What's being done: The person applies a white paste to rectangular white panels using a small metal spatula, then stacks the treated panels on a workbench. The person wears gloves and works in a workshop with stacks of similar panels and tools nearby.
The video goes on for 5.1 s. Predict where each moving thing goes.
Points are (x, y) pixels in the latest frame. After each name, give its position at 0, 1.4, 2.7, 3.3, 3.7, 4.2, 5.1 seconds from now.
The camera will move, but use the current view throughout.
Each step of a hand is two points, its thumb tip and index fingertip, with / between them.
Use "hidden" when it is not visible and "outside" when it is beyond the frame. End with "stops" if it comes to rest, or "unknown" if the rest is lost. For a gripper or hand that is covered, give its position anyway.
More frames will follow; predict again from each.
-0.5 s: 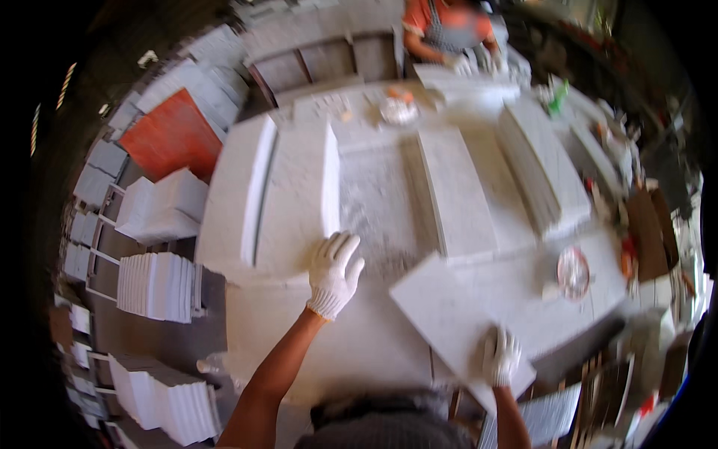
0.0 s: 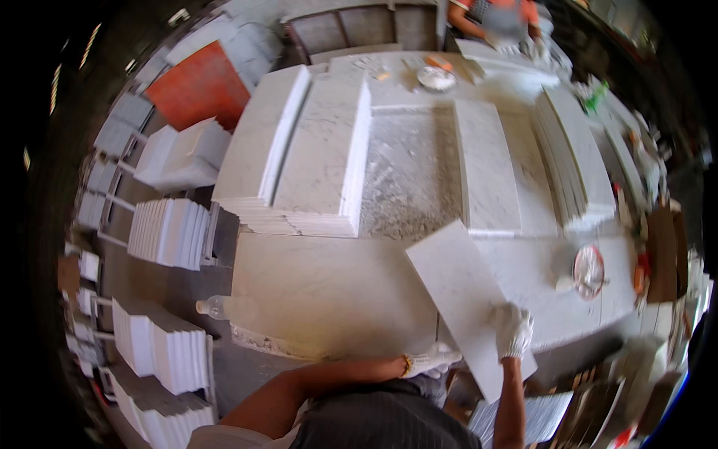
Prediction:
white rectangular marble panel: (469, 303) (471, 308) (464, 317) (461, 315) (436, 242) (355, 161) (334, 143)
left hand: (460, 355)/(453, 360) (418, 288)/(414, 269) (463, 343)/(461, 347) (451, 349)/(448, 343) (407, 296)/(411, 294) (320, 222)/(321, 216) (299, 179)/(302, 178)
right hand: (500, 313)/(508, 306) (498, 321)/(508, 312) (510, 332)/(502, 332) (483, 359)/(488, 344) (465, 293)/(463, 279) (373, 172)/(372, 171) (346, 167)/(347, 174)

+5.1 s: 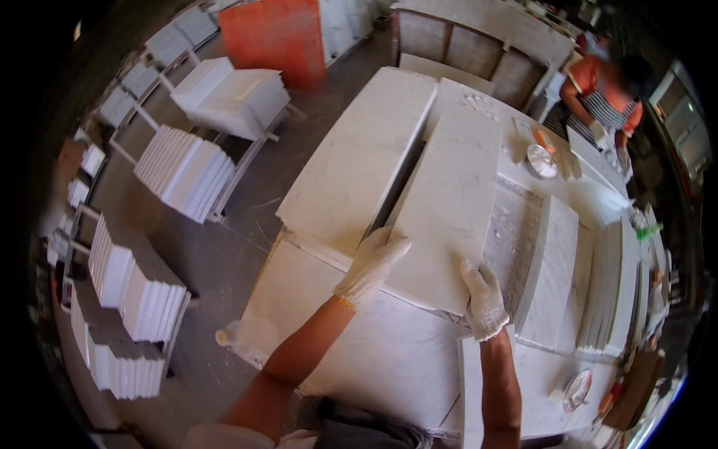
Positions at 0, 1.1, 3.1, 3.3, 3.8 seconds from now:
white rectangular marble panel: (449, 208) (441, 199) (428, 189) stops
left hand: (406, 245)/(405, 240) (379, 285)/(357, 255) (434, 434)/(435, 430) (436, 426)/(434, 421) (465, 431)/(457, 428)
right hand: (466, 259)/(454, 256) (447, 292)/(469, 266) (501, 441)/(508, 437) (500, 444)/(508, 439) (496, 447)/(500, 442)

